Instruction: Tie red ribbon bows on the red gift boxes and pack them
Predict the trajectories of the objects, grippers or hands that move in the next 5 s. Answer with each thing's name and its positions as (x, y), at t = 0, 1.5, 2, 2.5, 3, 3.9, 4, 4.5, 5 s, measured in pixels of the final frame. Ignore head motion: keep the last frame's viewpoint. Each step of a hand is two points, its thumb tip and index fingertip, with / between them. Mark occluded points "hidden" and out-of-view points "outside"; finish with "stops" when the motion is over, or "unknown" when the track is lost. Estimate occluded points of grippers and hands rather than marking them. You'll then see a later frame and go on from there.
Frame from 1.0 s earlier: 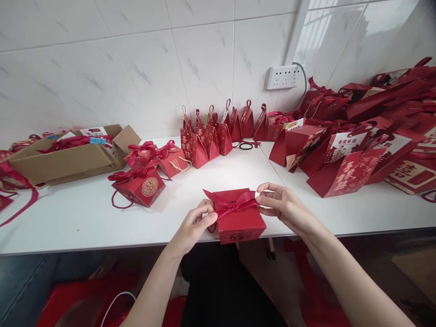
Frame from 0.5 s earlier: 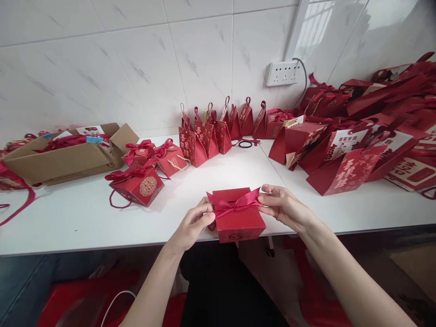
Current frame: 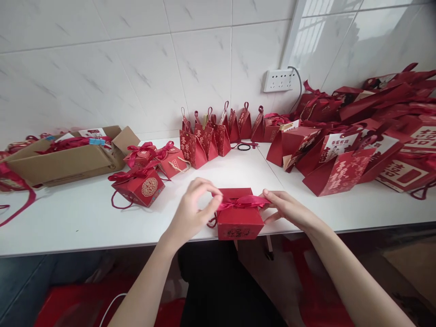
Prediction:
left hand: (218, 196)/(219, 199) (235, 204)/(246, 198) (238, 202)/(247, 195) (239, 197)/(239, 201) (240, 197)/(240, 209) (218, 197)/(216, 209) (217, 195)/(216, 209) (217, 199)/(218, 205) (218, 213)/(218, 217)
right hand: (260, 189)/(258, 206) (258, 205)/(260, 210) (252, 193)/(250, 209) (247, 209)/(251, 215) (253, 199)/(260, 217) (261, 200)/(263, 201) (257, 202)/(260, 201) (278, 182)/(279, 184) (224, 197)/(228, 203)

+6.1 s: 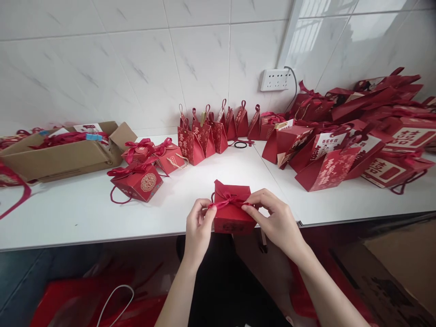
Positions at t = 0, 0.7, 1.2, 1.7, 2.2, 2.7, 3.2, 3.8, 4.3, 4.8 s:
red gift box with satin bow and red cord: (233, 208) (234, 208) (235, 209) (232, 205) (243, 202) (234, 201) (225, 205) (228, 210) (230, 217) (228, 217)
left hand: (213, 204)/(213, 210) (213, 207)/(212, 215) (213, 209)/(215, 216) (217, 186)/(219, 190) (231, 197)/(235, 193) (221, 192)/(221, 186) (208, 199)/(206, 205) (209, 238)/(210, 252) (212, 215)/(215, 205) (211, 205)/(204, 201)
right hand: (244, 205)/(243, 208) (255, 198)/(253, 206) (256, 196)/(252, 196) (256, 217)/(252, 231) (268, 199)/(261, 189) (258, 216)/(263, 210) (237, 228)/(249, 192) (233, 233)/(248, 189) unknown

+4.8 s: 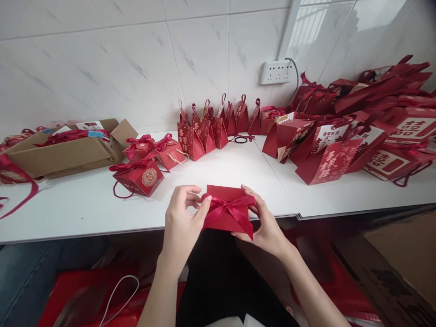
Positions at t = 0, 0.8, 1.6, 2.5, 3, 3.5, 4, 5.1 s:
left hand: (210, 197)/(203, 194) (212, 201)/(211, 201) (213, 193)/(211, 198) (213, 187)/(213, 180) (216, 188)/(218, 191) (216, 191)/(218, 199) (216, 197)/(214, 193) (213, 195)/(201, 213)
right hand: (233, 232)/(244, 190) (233, 233)/(244, 191) (250, 195)/(243, 185) (221, 185)/(217, 184) (221, 179)/(224, 192) (224, 184)/(233, 198) (229, 180)/(228, 180) (244, 198)/(242, 201)

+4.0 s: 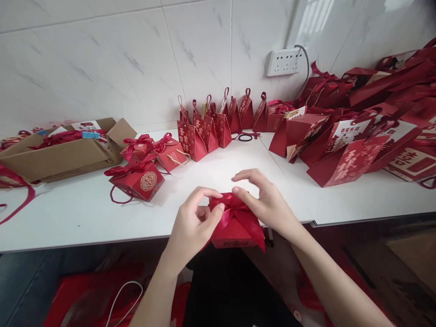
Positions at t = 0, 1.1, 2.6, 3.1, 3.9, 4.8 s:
red gift box with satin bow and red cord: (235, 222) (234, 222) (238, 223) (237, 223) (241, 227) (249, 233)
left hand: (222, 206)/(220, 201) (218, 204)/(205, 224) (213, 208)/(208, 212) (221, 229)/(209, 222) (225, 225)/(221, 227) (200, 221)/(204, 236)
right hand: (237, 187)/(235, 187) (255, 208)/(251, 210) (268, 251)/(261, 194) (246, 247)/(254, 196) (245, 249)/(261, 203) (256, 258)/(278, 211)

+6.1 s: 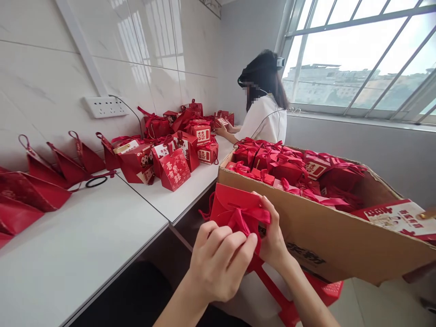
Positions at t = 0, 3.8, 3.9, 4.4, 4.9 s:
left hand: (242, 244)/(253, 235) outside outside outside outside
right hand: (244, 226)/(264, 197) outside (2, 286)/outside (6, 287)/outside outside

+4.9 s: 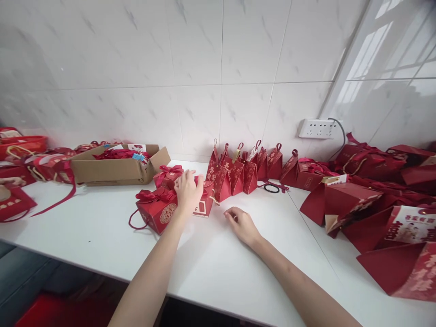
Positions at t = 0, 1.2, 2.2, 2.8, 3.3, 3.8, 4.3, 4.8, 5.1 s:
red gift box with bow and gold rope handle: (200, 199) (253, 215) (255, 206) (258, 204) (254, 205) stops
left hand: (201, 176)/(198, 174) (237, 206)/(242, 201) (237, 210)/(232, 204) (238, 203)/(236, 207) (233, 197)/(230, 192) (246, 205)/(234, 191) (248, 206)/(234, 192) (242, 201)/(230, 196) (237, 196)/(229, 208)

